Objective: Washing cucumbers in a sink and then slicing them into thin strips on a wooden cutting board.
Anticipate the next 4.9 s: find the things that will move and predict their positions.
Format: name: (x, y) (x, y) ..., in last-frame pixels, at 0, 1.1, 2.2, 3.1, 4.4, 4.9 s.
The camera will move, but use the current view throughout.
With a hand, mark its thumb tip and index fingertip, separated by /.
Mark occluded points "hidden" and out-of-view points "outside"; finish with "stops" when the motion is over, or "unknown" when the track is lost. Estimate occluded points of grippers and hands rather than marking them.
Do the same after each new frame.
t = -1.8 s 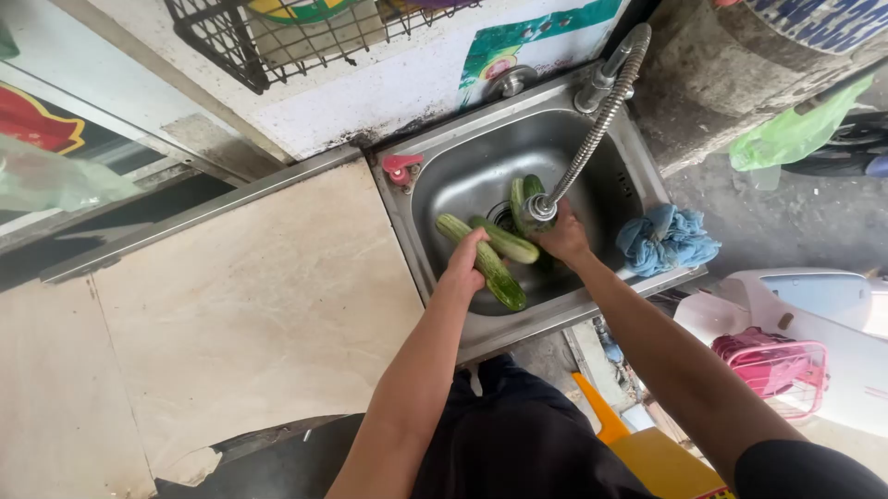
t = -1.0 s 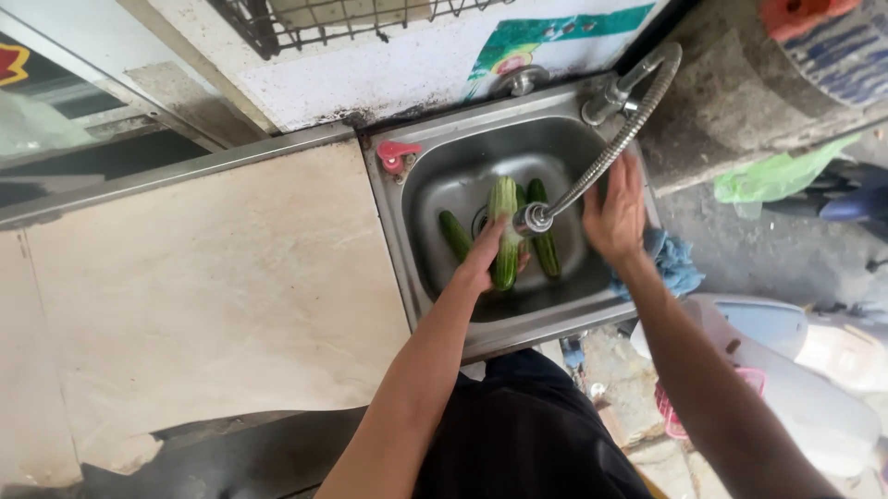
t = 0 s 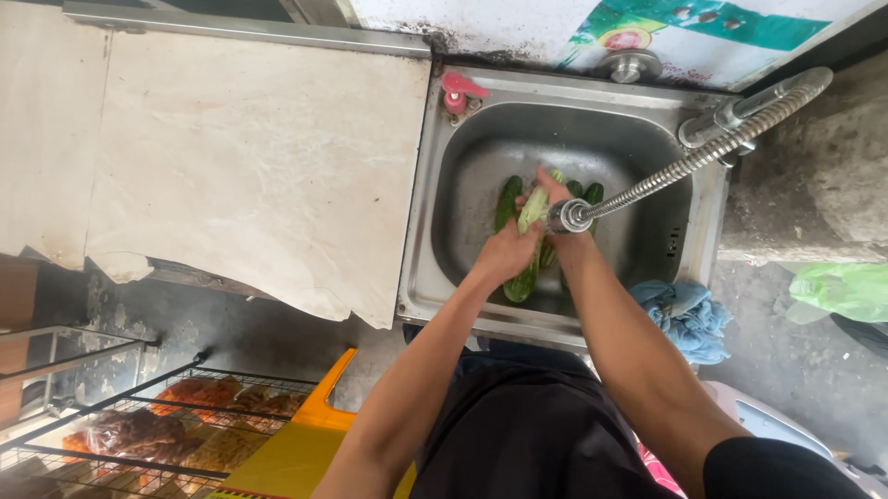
large pale green cucumber: (531, 236) (526, 214) (365, 159) (314, 158) stops
short two-tone cucumber: (508, 205) hidden (498, 221) (480, 188) (532, 230) (522, 222)
left hand: (547, 219)/(513, 221) (527, 206)/(526, 249) (359, 199)/(331, 163) (466, 218)/(460, 195) (519, 241)/(516, 235) (513, 226)/(505, 234)
right hand: (534, 165)/(528, 184) (491, 194)/(542, 186) (485, 228)/(512, 194) (465, 211)/(491, 179) (556, 186)/(542, 181) (515, 190)/(513, 188)

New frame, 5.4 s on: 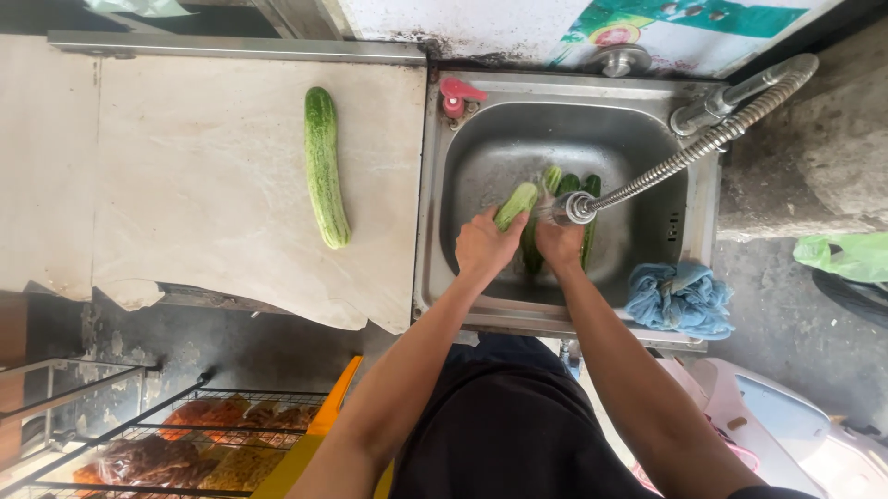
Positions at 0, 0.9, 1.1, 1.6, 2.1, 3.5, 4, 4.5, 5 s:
short two-tone cucumber: (511, 212) (340, 179) stops
striped green cucumber: (544, 208) (519, 207) (531, 233) (545, 219) (537, 226) (364, 151) (375, 169) stops
dark green cucumber: (569, 187) (569, 187) (569, 187) (569, 187) (569, 187) (534, 201) (514, 210) (531, 239) (538, 214)
left hand: (526, 217)/(503, 218) (552, 203)/(534, 218) (562, 181)/(545, 201) (532, 211)/(529, 239) (543, 247)/(519, 242) (397, 188)/(390, 152) (558, 193)/(549, 216) (547, 211)/(542, 237) (534, 208)/(522, 229)
right hand: (537, 196)/(543, 196) (534, 199)/(523, 213) (543, 224)/(538, 245) (582, 194)/(598, 184) (546, 175)/(532, 198) (536, 227)/(578, 210) (559, 221)/(553, 215) (549, 215)/(558, 228) (555, 167)/(549, 177)

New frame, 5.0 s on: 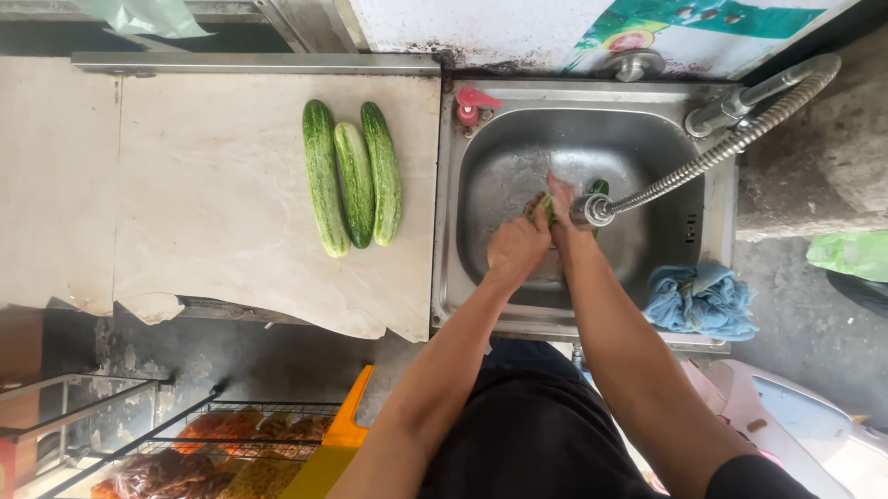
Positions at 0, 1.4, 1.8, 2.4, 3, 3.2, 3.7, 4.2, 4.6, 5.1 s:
dark green cucumber: (547, 213) (544, 214) (459, 187) (369, 160) stops
slender green cucumber: (597, 197) (597, 197) (545, 241) (367, 248) (456, 251) (451, 243) (505, 204) (509, 189) (598, 174) (619, 175)
left hand: (542, 209)/(530, 230) (553, 219)/(533, 241) (467, 209)/(445, 185) (527, 201)/(514, 197) (565, 208)/(560, 216) (553, 200)/(528, 234) (533, 207)/(531, 212) (533, 201)/(530, 224) (546, 204)/(543, 237) (565, 171)/(550, 192)
right hand: (561, 168)/(555, 178) (542, 197)/(541, 189) (581, 208)/(605, 210) (563, 203)/(544, 197) (559, 227)/(565, 239) (589, 192)/(590, 209) (564, 184)/(572, 182) (557, 181)/(526, 182) (591, 176)/(565, 185) (544, 241)/(555, 221)

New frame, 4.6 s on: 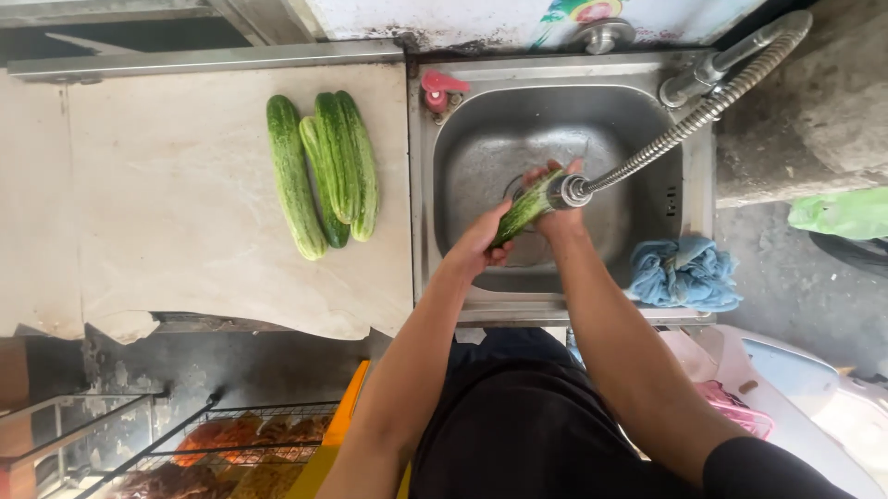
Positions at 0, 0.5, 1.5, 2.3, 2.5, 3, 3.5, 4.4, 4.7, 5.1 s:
large pale green cucumber: (293, 177) (293, 177) (293, 177) (293, 177) (293, 177) (293, 177) (298, 185) (100, 259) outside outside
slender green cucumber: (527, 209) (538, 217) (542, 217) (521, 251) (477, 248) (403, 270) (240, 233) outside outside outside
left hand: (523, 193)/(524, 226) (542, 156)/(529, 178) (554, 220)/(523, 234) (533, 236)/(527, 235) (507, 237)/(505, 234) (413, 268)/(420, 252) (290, 189)/(282, 187) (43, 247)/(126, 206) outside/(29, 248) outside
right hand: (568, 158)/(544, 170) (525, 230)/(535, 208) (531, 167)/(542, 169) (749, 95)/(735, 95) (680, 139)/(667, 123) (438, 218)/(459, 209) (297, 173)/(348, 151) outside outside outside

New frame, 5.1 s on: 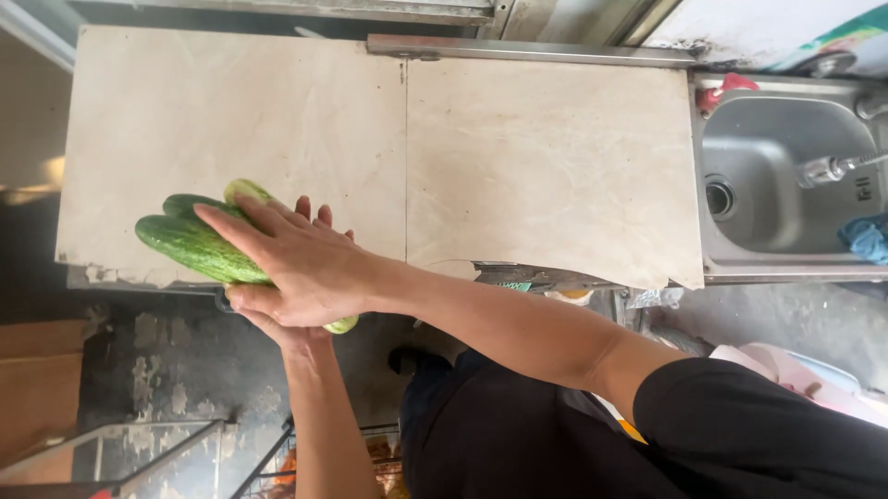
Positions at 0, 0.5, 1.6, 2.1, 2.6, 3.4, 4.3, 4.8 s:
large pale green cucumber: (284, 249) (413, 188) (360, 251) outside outside outside outside outside
short two-tone cucumber: hidden (457, 207) (392, 194) outside hidden hidden hidden hidden
slender green cucumber: (222, 252) (391, 180) (357, 215) outside outside outside outside outside
left hand: (377, 188)/(419, 175) (427, 163)/(472, 151) (313, 236)/(366, 161) outside outside outside outside outside
right hand: (234, 292)/(203, 204) (523, 154)/(509, 118) (641, 122)/(632, 118) outside outside outside outside outside

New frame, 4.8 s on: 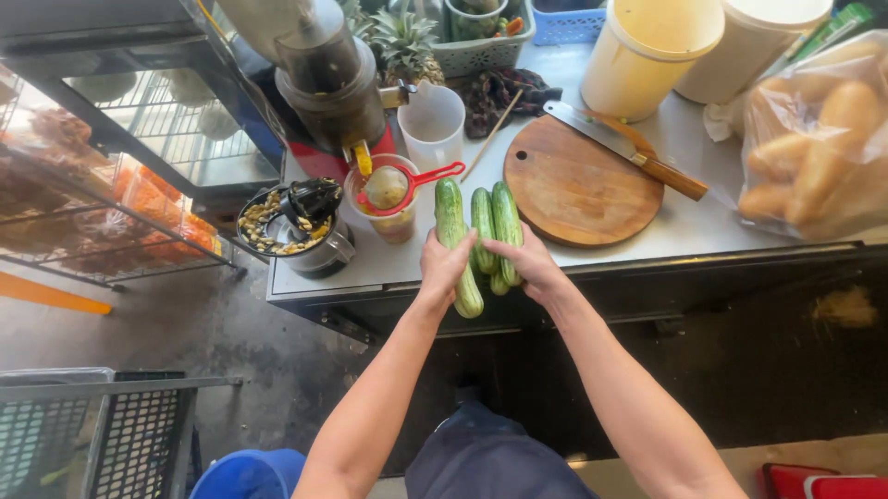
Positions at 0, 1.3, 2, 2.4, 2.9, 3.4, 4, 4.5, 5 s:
large pale green cucumber: (455, 247) (514, 223) (598, 199) (569, 196) (572, 193) (592, 168) (572, 161) (571, 156) (577, 152)
cream plastic bucket: (647, 50) (647, 50) (683, 16) outside outside outside outside outside hidden
wooden-handled knife: (627, 150) (627, 150) (627, 150) (627, 150) (627, 150) (624, 151) (690, 108) (720, 119) (658, 164)
left hand: (479, 229)/(454, 227) (542, 230)/(519, 205) (633, 195)/(584, 177) (602, 196)/(563, 176) (603, 192)/(570, 171) (621, 167)/(589, 149) (588, 167)/(592, 143) (602, 162)/(603, 135) (622, 156)/(635, 136)
right hand: (473, 247)/(501, 216) (710, 259)/(712, 261) (706, 26)/(686, 53) outside/(717, 4) outside (649, 144)/(652, 128) (704, 150)/(718, 129) (716, 157)/(731, 131) (690, 172)/(676, 171)

